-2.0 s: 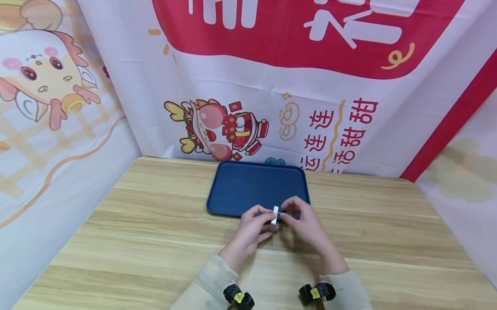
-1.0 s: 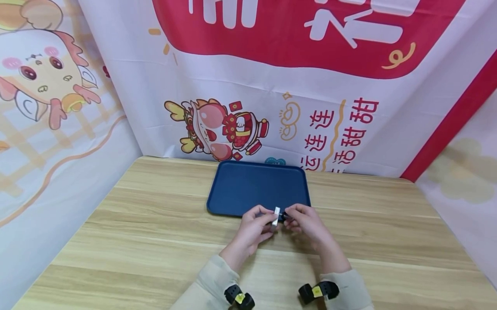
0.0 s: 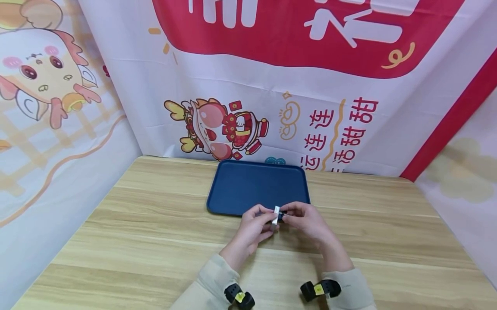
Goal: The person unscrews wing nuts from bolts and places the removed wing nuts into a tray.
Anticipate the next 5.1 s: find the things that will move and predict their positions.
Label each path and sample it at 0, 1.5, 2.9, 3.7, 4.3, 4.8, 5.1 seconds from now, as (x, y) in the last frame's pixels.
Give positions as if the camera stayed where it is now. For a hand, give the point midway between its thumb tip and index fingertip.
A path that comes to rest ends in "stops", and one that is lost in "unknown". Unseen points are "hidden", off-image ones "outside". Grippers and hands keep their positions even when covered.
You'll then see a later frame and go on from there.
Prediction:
right hand: (278, 213) (285, 204) (279, 212) (280, 214) (281, 214) (285, 205) (282, 209)

